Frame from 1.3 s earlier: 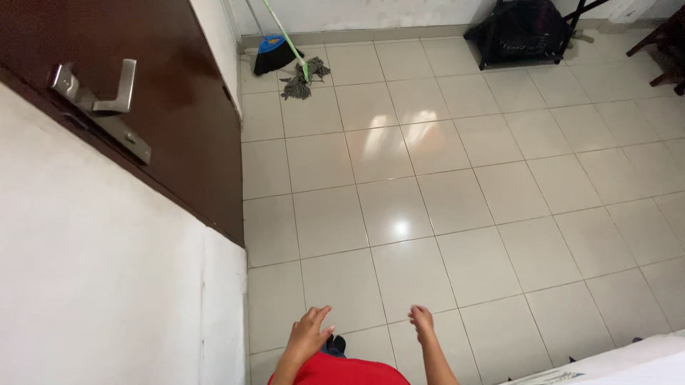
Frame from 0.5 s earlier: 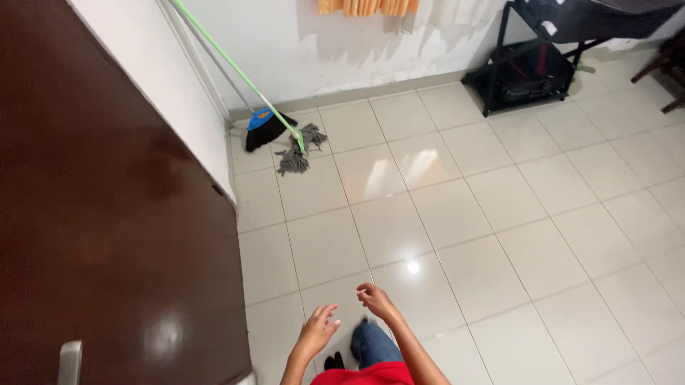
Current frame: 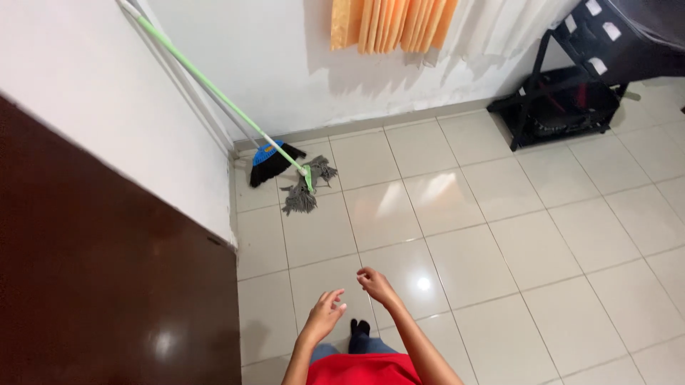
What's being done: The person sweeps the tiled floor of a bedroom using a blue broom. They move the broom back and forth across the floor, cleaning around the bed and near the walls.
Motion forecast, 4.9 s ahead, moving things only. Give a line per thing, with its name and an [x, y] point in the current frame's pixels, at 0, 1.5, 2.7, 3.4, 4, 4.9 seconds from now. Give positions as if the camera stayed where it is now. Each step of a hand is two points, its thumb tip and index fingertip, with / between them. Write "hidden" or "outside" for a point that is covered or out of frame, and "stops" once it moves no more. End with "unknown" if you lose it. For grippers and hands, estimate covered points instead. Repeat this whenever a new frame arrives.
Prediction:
blue broom with black bristles and grey handle: [264, 153] [256, 154] [277, 136] [325, 120] [348, 124] [364, 140]
left hand: [344, 307]/[344, 293] [236, 138]/[239, 142] [248, 149]/[248, 152] [255, 127]/[257, 127] [259, 131]/[264, 135] [363, 111]/[368, 94]
right hand: [359, 278]/[357, 277] [180, 58]/[174, 59] outside [310, 20]/[310, 15] [338, 55]/[337, 53] [360, 122]/[364, 115]

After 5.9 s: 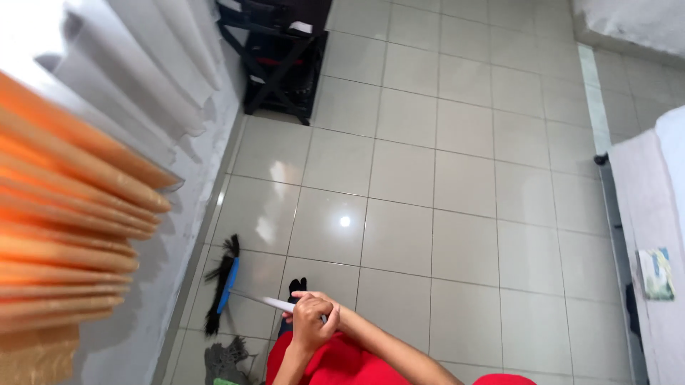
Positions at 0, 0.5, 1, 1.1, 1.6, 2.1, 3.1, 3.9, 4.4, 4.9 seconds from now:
blue broom with black bristles and grey handle: [229, 287] [347, 213] [464, 219] [485, 225] [566, 219] [610, 197] outside outside outside outside
left hand: [336, 307]/[328, 322] [378, 319]/[351, 308] [445, 306]/[428, 294] [469, 292]/[452, 279] [578, 263]/[566, 257] [632, 190]/[622, 172] outside outside outside outside
right hand: [323, 292]/[320, 295] [340, 260]/[332, 265] [418, 262]/[420, 260] [434, 260]/[434, 258] [491, 248]/[492, 246] [537, 218]/[538, 216] [616, 177]/[608, 188] [675, 111]/[680, 108] outside outside

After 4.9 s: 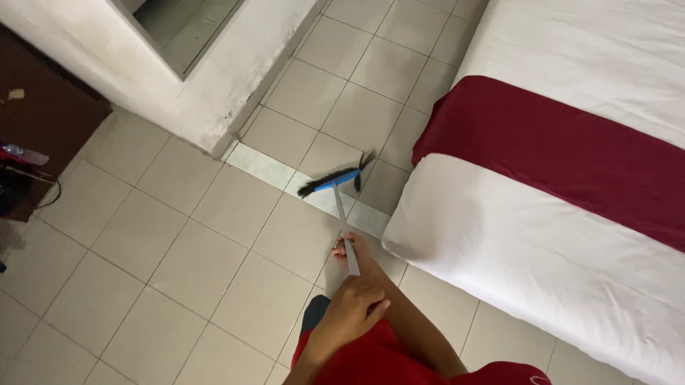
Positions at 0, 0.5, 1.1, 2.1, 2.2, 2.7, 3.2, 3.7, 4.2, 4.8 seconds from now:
blue broom with black bristles and grey handle: [336, 182] [358, 93] [409, 25] outside outside outside outside outside outside outside
left hand: [386, 301]/[375, 312] [385, 161]/[373, 163] [424, 46]/[415, 52] outside outside outside outside outside outside outside
right hand: [344, 238]/[343, 241] [360, 152]/[364, 152] [397, 78]/[400, 79] outside outside outside outside outside outside outside

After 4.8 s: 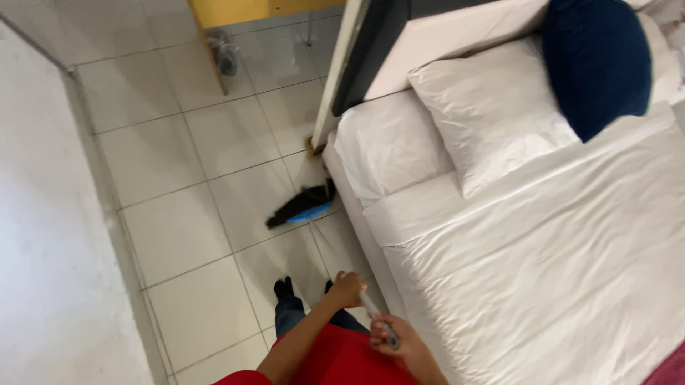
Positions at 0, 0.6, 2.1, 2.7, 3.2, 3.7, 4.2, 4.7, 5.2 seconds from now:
blue broom with black bristles and grey handle: [309, 215] [256, 218] [171, 223] [100, 221] [138, 255] [255, 235] [315, 243] [350, 285] [358, 334]
left hand: [369, 303]/[358, 294] [336, 264]/[332, 268] [260, 270]/[252, 273] [210, 259]/[203, 270] [251, 294]/[246, 292] [311, 296]/[319, 298] [341, 324]/[339, 323] [397, 369]/[392, 370] outside
right hand: [371, 315]/[380, 323] [346, 296]/[348, 296] [236, 294]/[251, 292] [177, 314]/[187, 300] [247, 314]/[237, 307] [304, 336]/[317, 334] [350, 372]/[363, 377] outside outside

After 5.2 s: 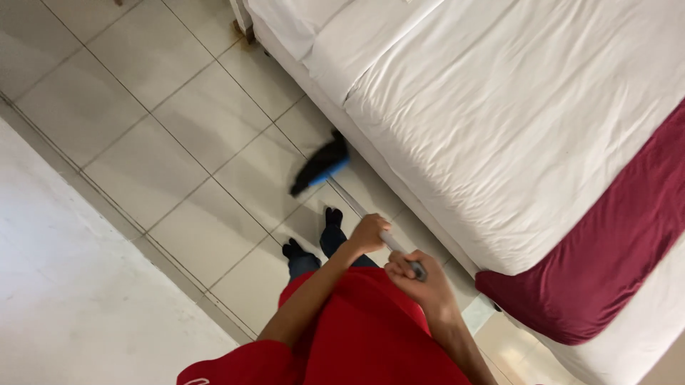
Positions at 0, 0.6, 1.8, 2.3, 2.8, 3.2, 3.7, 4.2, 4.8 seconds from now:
blue broom with black bristles and grey handle: [327, 173] [226, 132] [178, 234] [97, 246] [113, 268] [125, 324] outside outside [162, 351]
left hand: [380, 237]/[382, 235] [325, 220]/[326, 218] [293, 247]/[287, 247] [255, 225]/[258, 220] [253, 257]/[246, 263] [245, 253]/[247, 258] [253, 289]/[258, 295] [248, 339]/[254, 343] [229, 236]/[233, 237]
right hand: [404, 256]/[411, 258] [345, 258]/[351, 254] [288, 280]/[297, 272] [232, 291]/[228, 277] [249, 307]/[250, 297] [212, 336]/[209, 320] [234, 354]/[234, 341] outside/[233, 381] [201, 287]/[200, 275]

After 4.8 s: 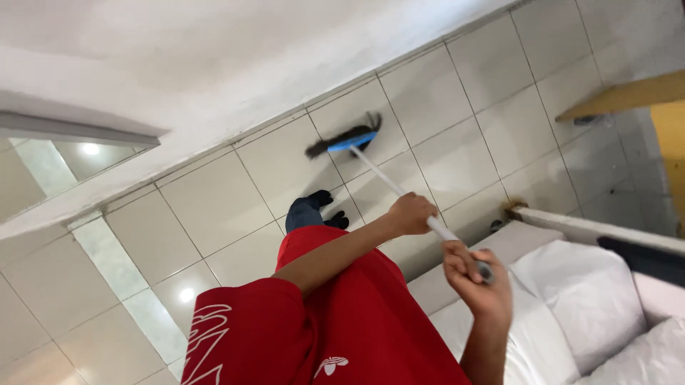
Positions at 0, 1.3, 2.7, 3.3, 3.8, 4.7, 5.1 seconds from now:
blue broom with black bristles and grey handle: [352, 143] [434, 149] [395, 247] [407, 300] [452, 263] [400, 235] [367, 265]
left hand: [429, 222]/[426, 224] [372, 276]/[385, 274] [299, 334]/[299, 335] [308, 331]/[311, 335] [317, 350]/[328, 338] [323, 323]/[325, 316] [304, 351]/[311, 338]
right hand: [471, 258]/[473, 252] [373, 298]/[374, 295] [314, 290]/[333, 279] [337, 296]/[333, 293] [344, 298]/[361, 287] [333, 270]/[335, 268] [311, 289]/[315, 286]

